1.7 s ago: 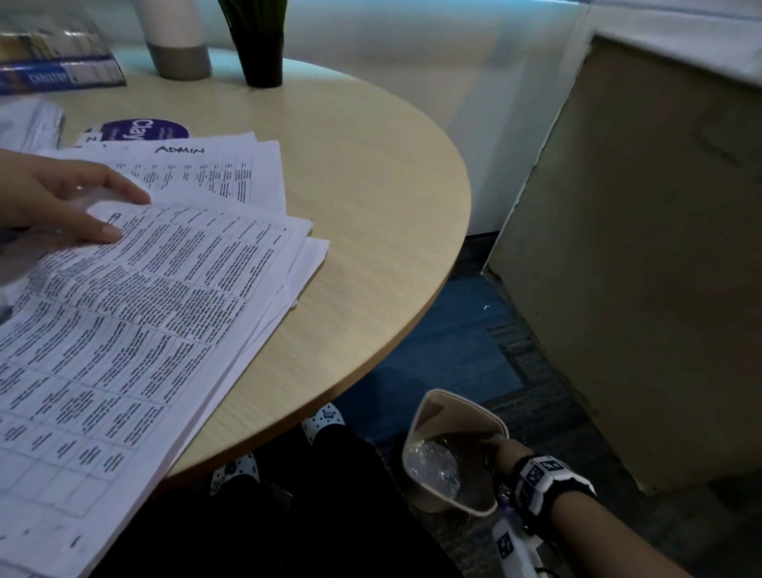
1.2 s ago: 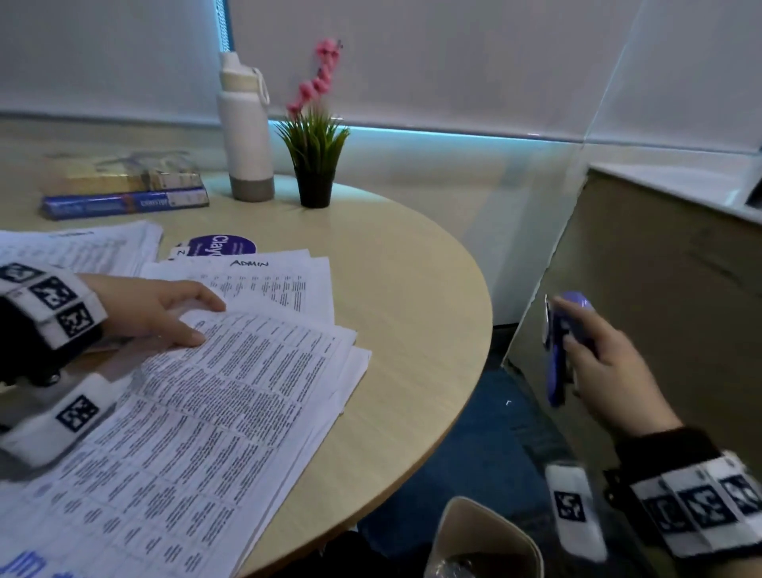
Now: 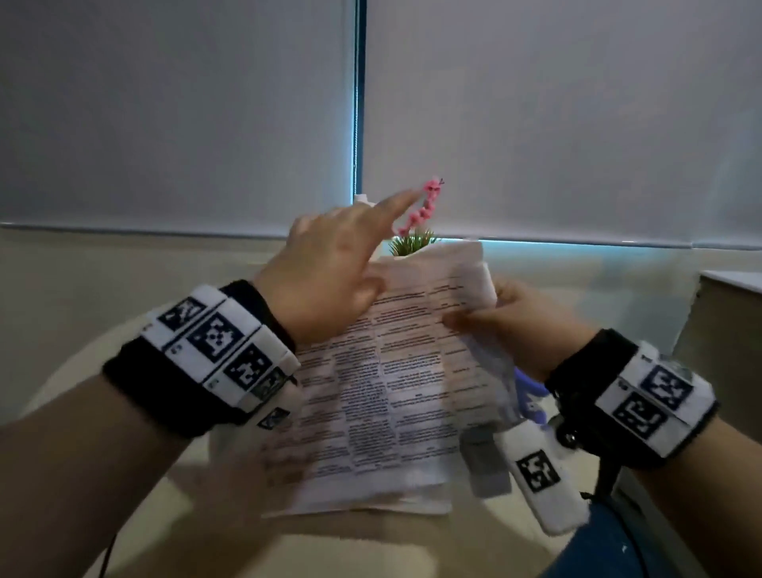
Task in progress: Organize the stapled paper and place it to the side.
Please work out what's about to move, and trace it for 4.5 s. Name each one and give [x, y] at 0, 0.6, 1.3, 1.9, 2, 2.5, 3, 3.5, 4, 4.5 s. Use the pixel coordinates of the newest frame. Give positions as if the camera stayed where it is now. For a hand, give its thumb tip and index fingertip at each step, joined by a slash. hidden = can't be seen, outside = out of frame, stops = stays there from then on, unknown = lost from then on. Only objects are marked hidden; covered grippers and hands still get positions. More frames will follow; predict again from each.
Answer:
paper stack marked TASK LIST: [381, 381] [385, 282] [418, 397] [417, 397] [416, 397] [420, 405] [418, 386] [420, 383] [418, 404] [423, 403]
left hand: [388, 277]/[418, 182] [309, 253]/[305, 226] [362, 296]/[325, 206] [369, 256]/[342, 217] [367, 256]/[346, 199] [357, 252]/[343, 236] [347, 299]/[347, 274] [337, 325]/[350, 297] [340, 260]/[304, 174] [339, 237]/[334, 232]
right hand: [438, 325]/[435, 314] [513, 329]/[499, 295] [501, 325]/[487, 286] [526, 265]/[535, 242] [519, 264]/[531, 244] [527, 260]/[545, 233] [515, 334]/[493, 319] [513, 386]/[482, 337] [533, 324]/[563, 255] [538, 258]/[543, 251]

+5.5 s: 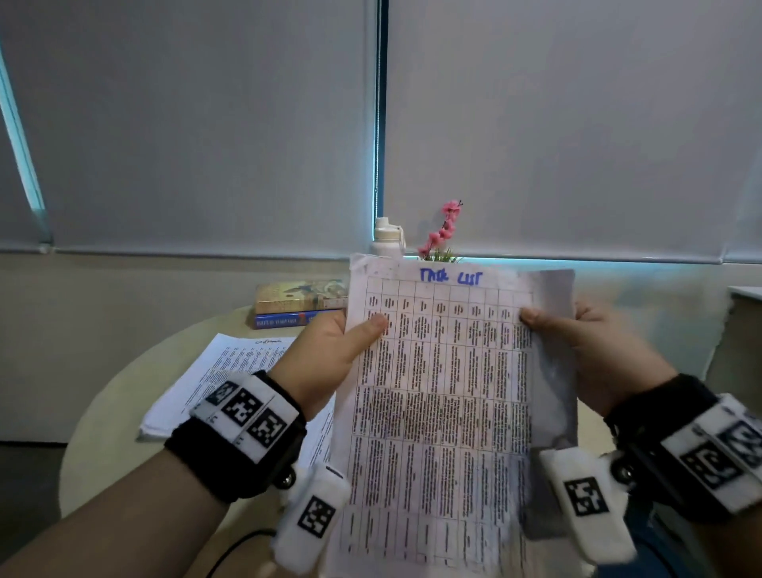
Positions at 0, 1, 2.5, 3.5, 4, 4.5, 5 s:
paper stack marked TASK LIST: [450, 417] [449, 451] [375, 468] [443, 470] [445, 482] [409, 446] [326, 438]
blue stapler: hidden hidden [542, 408] [479, 285] [463, 278] [513, 278] [549, 394]
left hand: [382, 321]/[400, 326] [426, 331]/[431, 350] [335, 366]/[359, 357] [425, 342]/[436, 337] [443, 341]/[438, 321] [391, 348]/[407, 346] [303, 346]/[319, 346]
right hand: [524, 315]/[515, 314] [422, 297]/[417, 258] [523, 384]/[552, 397] [464, 245]/[461, 257] [446, 241]/[449, 266] [494, 252]/[497, 263] [541, 388]/[559, 392]

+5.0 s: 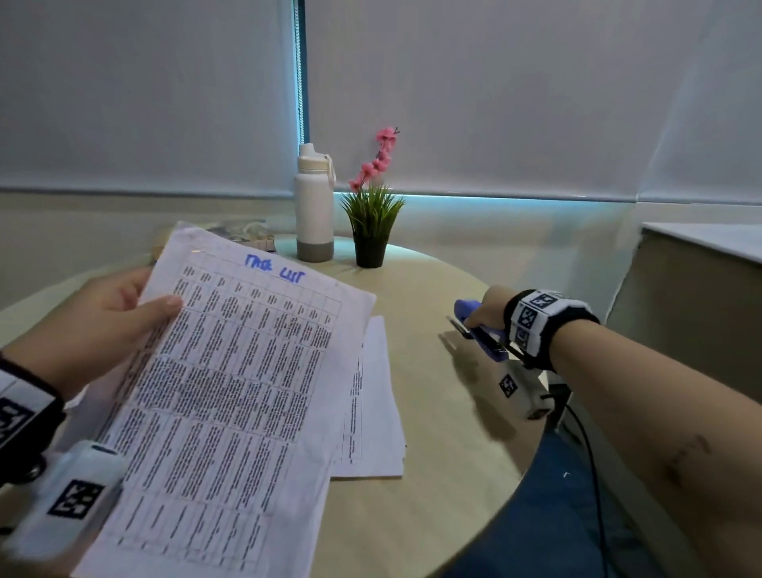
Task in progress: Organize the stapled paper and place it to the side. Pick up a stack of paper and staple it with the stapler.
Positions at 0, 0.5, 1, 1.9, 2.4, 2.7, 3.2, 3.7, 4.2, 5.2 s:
paper stack marked TASK LIST: [226, 399] [236, 394] [395, 317] [224, 320] [59, 322] stops
paper stack marked ADMIN: [371, 411] [371, 411] [371, 411] [371, 411] [371, 411] hidden hidden hidden [369, 358] [325, 403]
blue stapler: [479, 330] [481, 348] stops
left hand: [188, 293]/[208, 291] [196, 295]/[212, 282] [307, 288]/[305, 255] unknown
right hand: [472, 325]/[489, 327] [457, 287]/[477, 309] [451, 336]/[442, 296] unknown

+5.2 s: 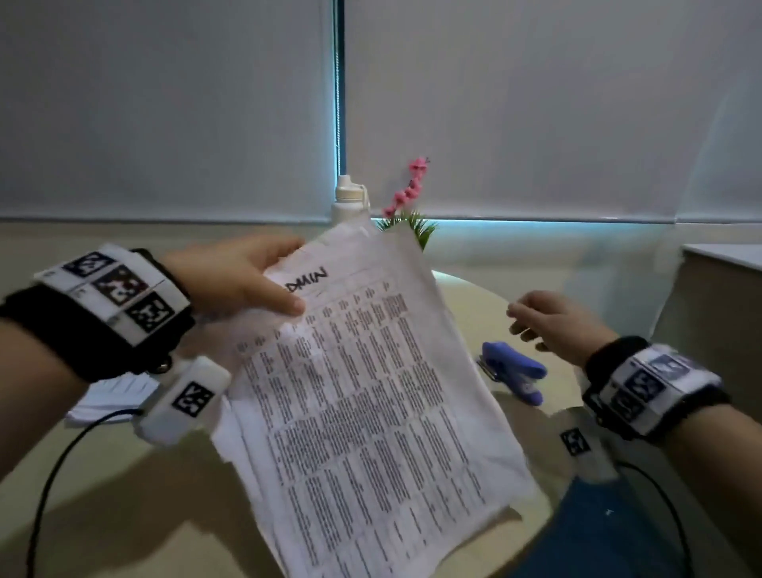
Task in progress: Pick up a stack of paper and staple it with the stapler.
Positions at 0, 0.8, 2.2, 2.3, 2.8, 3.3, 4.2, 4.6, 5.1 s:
paper stack marked ADMIN: [369, 417] [400, 367] [408, 396] [403, 397] [383, 396] [379, 404] [373, 371] [361, 392] [359, 413]
blue stapler: [513, 371] [478, 285] [416, 275] [409, 272] [381, 273] [402, 300] [477, 317] [463, 305] [479, 301]
left hand: [310, 328]/[330, 278] [353, 300]/[374, 269] [388, 309]/[404, 266] [381, 307]/[395, 264] [371, 314]/[385, 272] [366, 334]/[375, 286] [290, 298]/[280, 226] [398, 299]/[424, 226] [384, 300]/[414, 284]
right hand: [505, 306]/[508, 318] [477, 297]/[468, 242] [435, 304]/[414, 232] [427, 299]/[409, 228] [393, 299]/[380, 231] [398, 296]/[393, 273] [492, 324]/[461, 310] [477, 321]/[445, 301] [493, 311]/[457, 294]

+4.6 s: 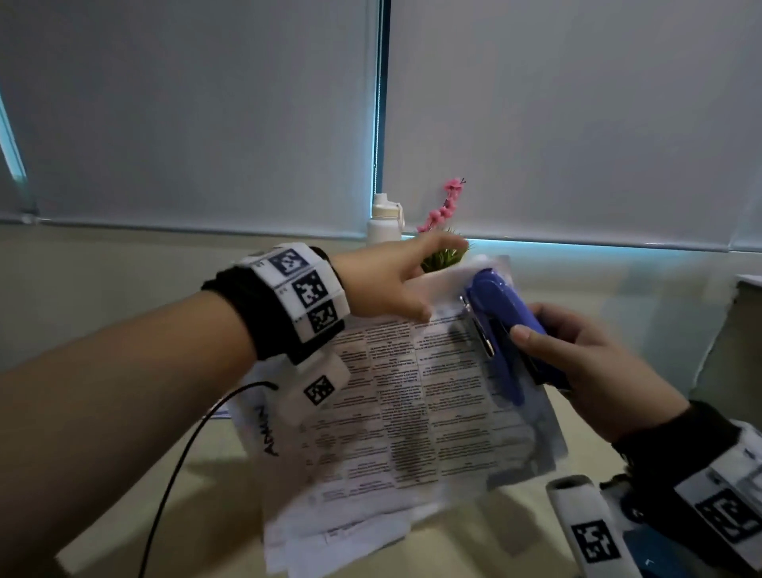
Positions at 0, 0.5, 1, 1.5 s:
paper stack marked ADMIN: [399, 411] [397, 432] [408, 426] [418, 439]
blue stapler: [506, 331] [523, 328] [482, 312] [464, 306]
left hand: [438, 320]/[466, 249] [424, 321]/[455, 307] [432, 311]/[443, 276] [425, 315]/[432, 272]
right hand: [524, 350]/[487, 325] [541, 340]/[498, 318] [482, 329]/[484, 304] [469, 320]/[471, 294]

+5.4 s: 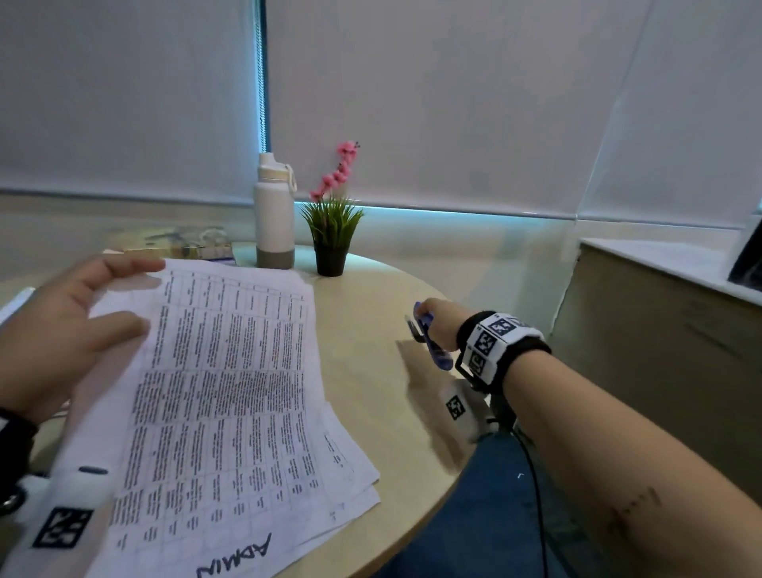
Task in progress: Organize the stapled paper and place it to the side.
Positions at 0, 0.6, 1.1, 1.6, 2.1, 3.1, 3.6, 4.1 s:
paper stack marked ADMIN: [214, 411] [255, 385] [318, 223] [282, 244] [284, 322] [283, 317] [289, 322] [291, 317]
blue stapler: [429, 334] [384, 340] stops
left hand: [161, 312]/[157, 269] [228, 293]/[215, 206] [244, 288]/[245, 292] [211, 220]/[214, 205] [237, 241]/[214, 192] [197, 175]/[186, 153] [222, 227]/[224, 212] [235, 257]/[238, 236]
right hand: [428, 329]/[417, 313] [318, 251]/[333, 195] [408, 238]/[397, 215] [406, 261]/[439, 252] [372, 257]/[380, 226] [389, 200]/[383, 168] [363, 259]/[353, 244] [356, 274]/[348, 254]

